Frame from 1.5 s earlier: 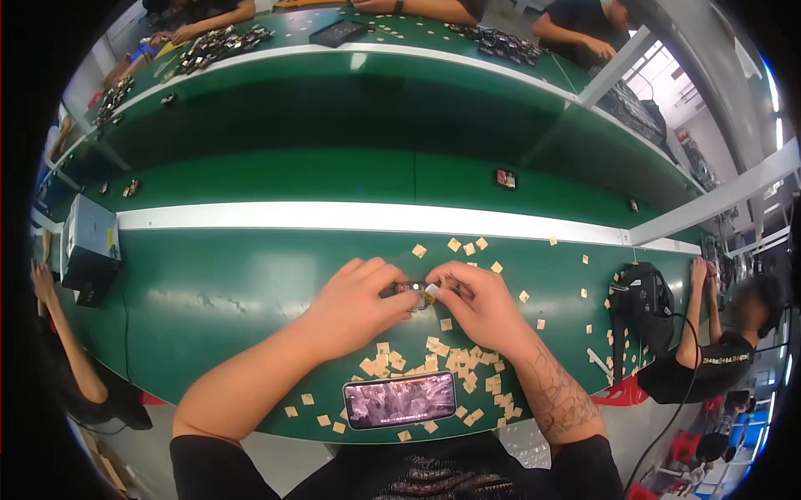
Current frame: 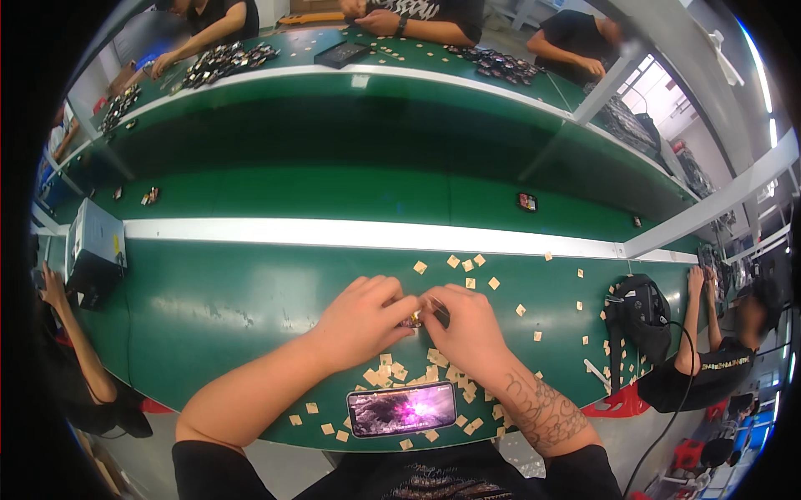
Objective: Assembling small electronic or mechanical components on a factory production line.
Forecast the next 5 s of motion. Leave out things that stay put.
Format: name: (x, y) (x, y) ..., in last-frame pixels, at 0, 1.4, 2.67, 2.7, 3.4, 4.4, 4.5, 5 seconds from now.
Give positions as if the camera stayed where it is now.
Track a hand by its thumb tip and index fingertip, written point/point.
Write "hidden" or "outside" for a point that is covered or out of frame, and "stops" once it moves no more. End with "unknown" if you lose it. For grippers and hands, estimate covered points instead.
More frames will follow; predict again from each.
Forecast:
small black electronic module: (413, 319) (421, 242) (410, 170) stops
small black electronic module: (150, 196) (150, 196) hidden hidden (404, 300) (397, 301) (398, 304) (412, 299)
metal tweezers: (439, 310) (458, 290) hidden hidden (429, 305) (436, 305) (433, 306) (448, 302)
left hand: (404, 334)/(412, 309) (380, 249)/(381, 238) (285, 228)/(294, 199) (328, 253)/(345, 224) (387, 336)/(410, 282) (395, 327)/(412, 286) (391, 329)/(406, 295) (395, 329)/(409, 310)
right hand: (423, 312)/(423, 301) (435, 290)/(444, 271) (448, 285)/(440, 276) (449, 285)/(441, 275) (442, 315)/(421, 299) (424, 308)/(423, 288) (421, 313)/(421, 295) (433, 310)/(425, 292)

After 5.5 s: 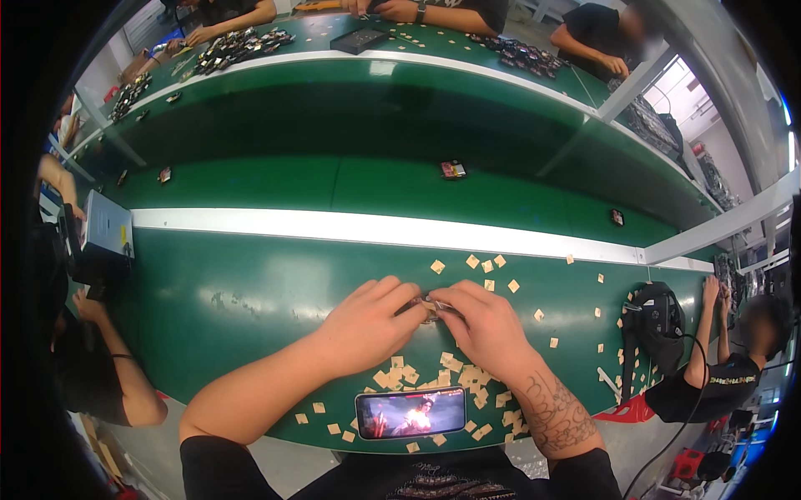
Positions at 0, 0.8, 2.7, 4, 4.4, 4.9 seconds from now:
small black electronic module: (425, 309) (425, 317) (401, 171) stops
small black electronic module: (164, 175) (164, 175) hidden (434, 318) (405, 328) (393, 334)
left hand: (407, 329)/(422, 312) (414, 330)/(426, 301) (228, 161)/(214, 144) (400, 326)/(425, 268) (405, 333)/(429, 287) (411, 335)/(429, 290)
right hand: (442, 314)/(435, 297) (438, 308)/(435, 295) (453, 288)/(453, 290) (448, 310)/(438, 297) (440, 323)/(435, 313) (443, 327)/(437, 314)

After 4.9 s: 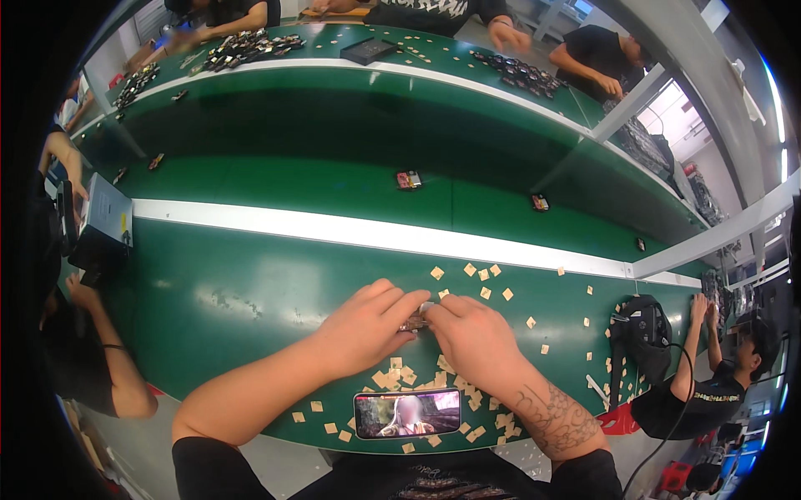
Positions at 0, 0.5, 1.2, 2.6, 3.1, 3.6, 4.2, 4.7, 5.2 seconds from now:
small black electronic module: (416, 319) (424, 313) (432, 320) (427, 324) (428, 323) (425, 322) (424, 325) (425, 328) (429, 330)
left hand: (409, 338)/(429, 294) (394, 336)/(417, 294) (402, 344)/(418, 321) stops
right hand: (440, 331)/(435, 318) (447, 295)/(445, 287) (427, 328)/(428, 311) (429, 330)/(425, 315) (429, 332)/(424, 316) (433, 329)/(427, 315) (430, 329)/(427, 315) (428, 327)/(424, 317) (434, 333)/(424, 320)

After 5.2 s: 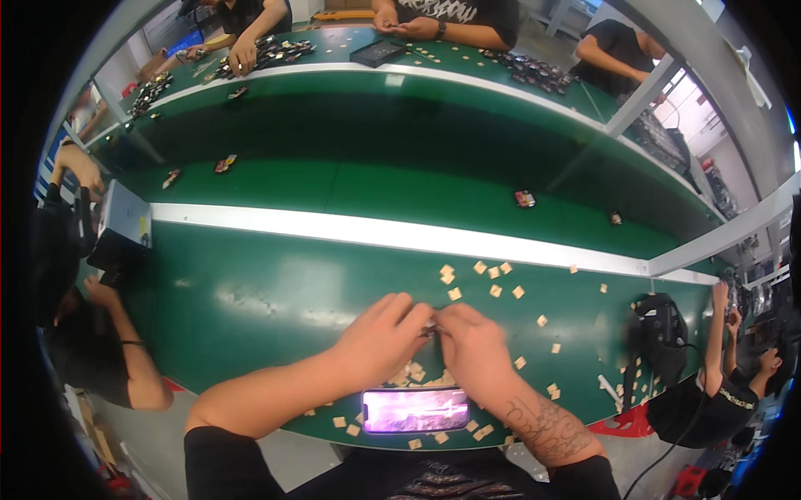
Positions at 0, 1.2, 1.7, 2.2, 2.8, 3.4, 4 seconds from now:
small black electronic module: (429, 325) (436, 322) (469, 313) (413, 171) stops
small black electronic module: (225, 164) (225, 164) (225, 164) (225, 164) (290, 160) (420, 310) (427, 314)
left hand: (419, 343)/(428, 317) (416, 339)/(430, 319) (425, 312)/(430, 294) (338, 167)/(337, 145) (296, 178)/(291, 152) (412, 330)/(433, 282) (413, 333)/(437, 301)
right hand: (441, 329)/(430, 316) (442, 317)/(440, 304) (435, 312)/(436, 302) (458, 290)/(455, 287) (458, 294)/(450, 286) (446, 332)/(441, 321) (444, 325)/(441, 318)

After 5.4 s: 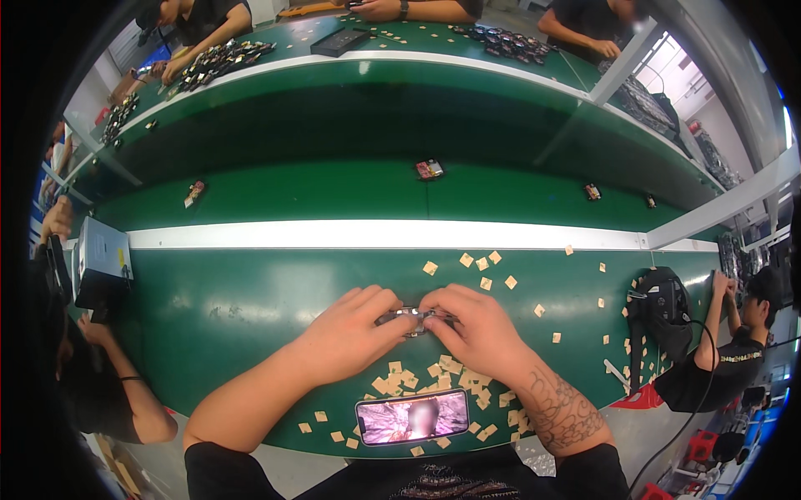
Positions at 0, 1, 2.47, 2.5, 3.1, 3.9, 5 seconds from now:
small black electronic module: (408, 320) (405, 322) (411, 324) (412, 323) (419, 332) (380, 179) (411, 180)
small black electronic module: (194, 194) (194, 194) (194, 194) (194, 194) (194, 194) (194, 194) (410, 327)
metal tweezers: (441, 315) (437, 322) (442, 325) (447, 323) (445, 305) hidden (463, 291)
left hand: (398, 341)/(411, 324) (401, 342)/(410, 322) (401, 343)/(412, 323) (402, 342)/(414, 322) (407, 325)/(420, 296) (367, 178)/(367, 158) (409, 338)/(423, 288)
right hand: (428, 323)/(425, 308) (427, 326)/(420, 309) (430, 321)/(423, 306) (432, 319)/(426, 304) (426, 314)/(427, 299) (456, 281)/(454, 275) (455, 294)/(445, 279)

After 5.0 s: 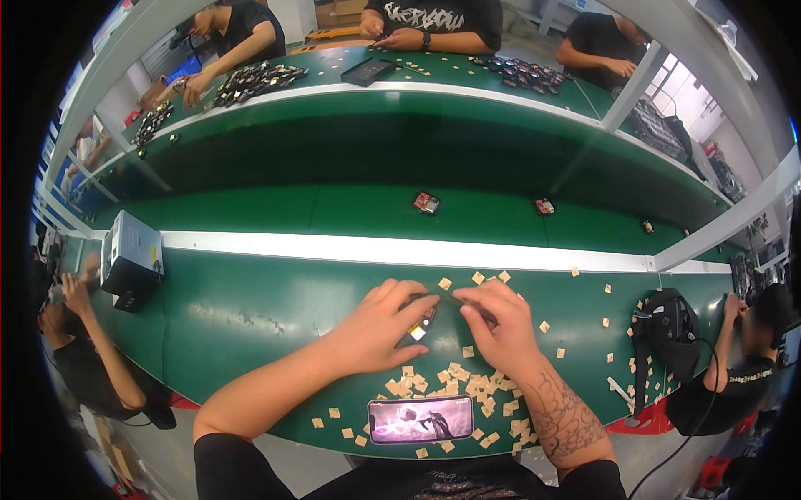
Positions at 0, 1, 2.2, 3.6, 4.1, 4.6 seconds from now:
small black electronic module: (421, 324) (400, 326) (415, 325) (416, 326) (413, 329) (421, 328)
metal tweezers: (473, 305) (442, 331) (456, 324) (449, 331) (456, 335) (452, 325)
left hand: (422, 347)/(437, 301) (414, 348)/(419, 317) (409, 349)/(425, 327) (413, 350)/(415, 334) (416, 351)/(421, 328) (413, 349)/(421, 324)
right hand: (466, 308)/(457, 293) (435, 335)/(434, 327) (442, 330)/(439, 311) (440, 336)/(432, 319) (437, 339)/(433, 323) (434, 325)/(432, 311)

